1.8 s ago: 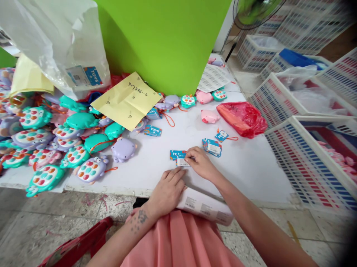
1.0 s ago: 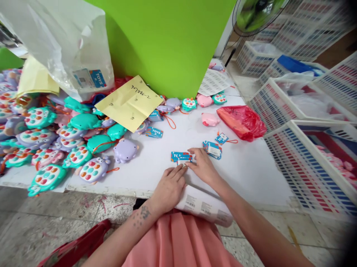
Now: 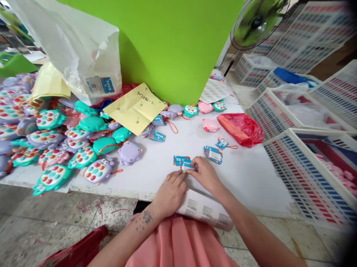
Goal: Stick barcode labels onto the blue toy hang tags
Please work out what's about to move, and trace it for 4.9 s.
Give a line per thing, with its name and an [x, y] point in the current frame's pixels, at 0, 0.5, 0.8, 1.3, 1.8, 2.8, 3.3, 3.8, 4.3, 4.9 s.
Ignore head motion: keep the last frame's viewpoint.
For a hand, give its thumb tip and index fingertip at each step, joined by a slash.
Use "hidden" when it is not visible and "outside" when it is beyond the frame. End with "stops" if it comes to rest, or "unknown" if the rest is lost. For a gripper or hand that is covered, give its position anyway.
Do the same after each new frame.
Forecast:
white barcode label sheet: [204, 209] [206, 209] [206, 209] [199, 197] [203, 197] [203, 202] [203, 201] [202, 200] [204, 204] [205, 203]
blue TOYS hang tag: [189, 168] [216, 156] stops
small white barcode sticker: [188, 169] [215, 156] stops
small white barcode sticker: hidden hidden hidden hidden [183, 184] [188, 164] [188, 165] [189, 160] [189, 168] [187, 168]
left hand: [187, 188]/[187, 185] [187, 189]/[186, 189] [187, 188]/[186, 189] [184, 183]/[183, 172] [180, 179]/[180, 189] [186, 187]/[186, 185] [185, 185]/[186, 183] [185, 183]/[186, 180] [187, 191]/[188, 186] [187, 190]/[187, 187]
right hand: [189, 169]/[191, 166] [221, 152]/[217, 151] [218, 150]/[217, 147] [197, 188]/[189, 182] [192, 189]/[183, 187] [193, 163]/[192, 165] [192, 163]/[192, 165] [190, 165]/[190, 157] [193, 169]/[191, 167] [189, 162]/[193, 158]

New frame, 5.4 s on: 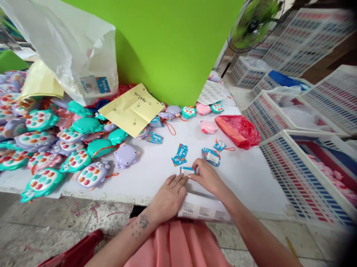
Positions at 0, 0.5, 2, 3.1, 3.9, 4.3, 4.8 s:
white barcode label sheet: [203, 208] [205, 201] [194, 208] [194, 209] [167, 210] [162, 210] [161, 207]
blue TOYS hang tag: [188, 171] [213, 159] stops
blue TOYS hang tag: [182, 151] [182, 151] [181, 153] [180, 173] stops
small white barcode sticker: [188, 173] [212, 159] hidden [212, 160] stops
left hand: [184, 194]/[185, 191] [180, 183]/[181, 190] [179, 198]/[179, 192] [177, 198]/[176, 196] [168, 202]/[169, 201] [175, 199]/[173, 199] [173, 194]/[171, 198]
right hand: [191, 174]/[193, 169] [217, 158]/[216, 152] [185, 156]/[176, 148] [185, 176]/[181, 166] [190, 204]/[187, 201] [191, 200]/[184, 197] [188, 195]/[182, 192]

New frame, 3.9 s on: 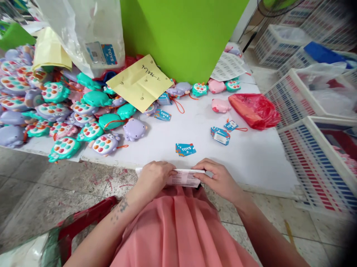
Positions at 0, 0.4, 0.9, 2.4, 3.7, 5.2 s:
small white barcode sticker: hidden hidden [188, 167] [188, 150] stops
left hand: [174, 170]/[175, 171] [181, 169]/[178, 170] [179, 165]/[177, 169] [189, 174]/[188, 173] [188, 173]/[189, 173] [188, 171]/[189, 165]
right hand: [196, 172]/[193, 171] [196, 170]/[189, 168] [194, 166]/[188, 163] [193, 146]/[192, 148] [192, 146]/[192, 147] [185, 145]/[190, 137]

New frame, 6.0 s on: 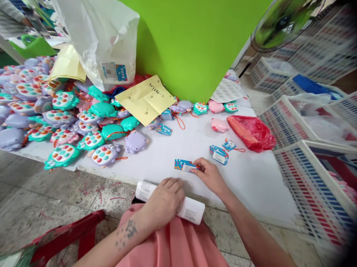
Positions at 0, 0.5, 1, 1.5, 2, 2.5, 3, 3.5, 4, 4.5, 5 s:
white barcode label sheet: [170, 202] [171, 198] [170, 194] [174, 191] [181, 195] [185, 200] [187, 205] [187, 204] [186, 200] [185, 203] [183, 201]
blue TOYS hang tag: [189, 167] [191, 168] [209, 157] [220, 155] stops
blue TOYS hang tag: hidden [189, 163] [189, 163] [189, 163] [189, 163] [189, 163] [189, 163] [189, 163] [188, 163] [188, 163] [197, 166]
small white barcode sticker: [188, 168] [191, 168] [209, 157] [219, 156] stops
small white barcode sticker: hidden hidden hidden hidden [187, 181] [194, 166] [188, 167] [188, 166] [187, 166] [188, 166] [197, 166]
left hand: [181, 197]/[183, 196] [178, 194]/[179, 196] [178, 187]/[179, 190] [185, 179]/[184, 174] [179, 178]/[177, 181] [180, 185]/[181, 187] [187, 190]/[187, 188] [187, 189]/[187, 187] [187, 183]/[189, 179] [186, 185]/[188, 182] [178, 186]/[178, 189]
right hand: [191, 169]/[193, 165] [196, 164]/[193, 165] [215, 156]/[211, 153] [195, 180]/[189, 175] [193, 180]/[188, 178] [201, 165]/[200, 166] [194, 162]/[192, 164] [193, 162]/[191, 164] [193, 164]/[193, 155] [194, 162]/[192, 154] [205, 164]/[203, 163]

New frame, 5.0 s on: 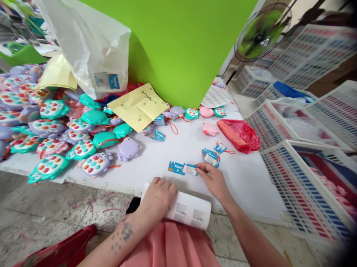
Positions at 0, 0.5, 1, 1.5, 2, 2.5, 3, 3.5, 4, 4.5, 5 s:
white barcode label sheet: [178, 207] [179, 199] [177, 200] [183, 201] [187, 211] [187, 209] [186, 209] [187, 210] [185, 213] [186, 208] [188, 198]
blue TOYS hang tag: [191, 170] [207, 160] [207, 160] [207, 160] [207, 160] [207, 160] [207, 160] [207, 160] [207, 160] [207, 160] hidden
blue TOYS hang tag: [177, 168] [177, 168] [177, 168] [177, 168] [177, 168] [177, 168] [177, 168] [179, 167] [183, 167] [188, 168] [208, 164]
small white barcode sticker: [191, 171] [206, 161] [206, 161] [206, 161] [206, 161] [206, 161] [206, 161] [206, 161] [206, 161] [206, 161] hidden
small white barcode sticker: hidden hidden [178, 185] [183, 172] [180, 168] [180, 169] [179, 169] [179, 168] [183, 168] [187, 169] [208, 165]
left hand: [172, 192]/[173, 195] [176, 183]/[178, 181] [169, 181]/[169, 186] [171, 186]/[169, 188] [175, 194]/[175, 191] [176, 191]/[175, 189] [177, 189]/[176, 187] [176, 185]/[178, 182] [172, 186]/[172, 184] [172, 185]/[172, 184] [175, 183]/[176, 184]
right hand: [198, 168]/[196, 167] [187, 186]/[182, 181] [185, 185]/[180, 183] [190, 168]/[190, 170] [186, 165]/[185, 170] [185, 166]/[185, 170] [184, 166]/[185, 170] [183, 167]/[188, 158] [183, 168]/[184, 161] [192, 168]/[189, 165] [185, 187]/[179, 183]

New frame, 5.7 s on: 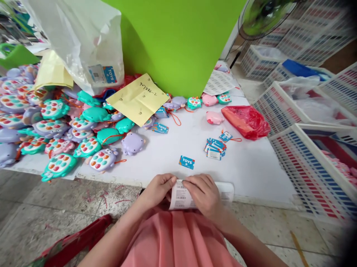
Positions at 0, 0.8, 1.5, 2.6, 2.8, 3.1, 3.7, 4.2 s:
white barcode label sheet: [200, 195] [202, 209] [201, 207] [201, 207] [201, 208] [193, 199] [169, 157] [169, 156]
blue TOYS hang tag: [187, 162] [187, 162] [187, 162] [187, 163] [188, 165] [190, 166] [204, 168] [224, 150]
small white barcode sticker: [181, 184] [187, 162] [188, 163] [187, 164] [186, 166] [186, 167] [204, 159] [219, 153]
left hand: [180, 178]/[176, 189] [184, 186]/[185, 184] [185, 185]/[185, 182] [183, 181]/[185, 179] [182, 184]/[184, 183] [170, 177]/[172, 181] [144, 137]/[147, 139] [150, 134]/[152, 131]
right hand: [190, 187]/[181, 185] [192, 160]/[192, 163] [191, 160]/[191, 164] [190, 159]/[191, 155] [188, 167]/[190, 161] [186, 169]/[188, 163] [195, 172]/[195, 167] [221, 154]/[218, 147]

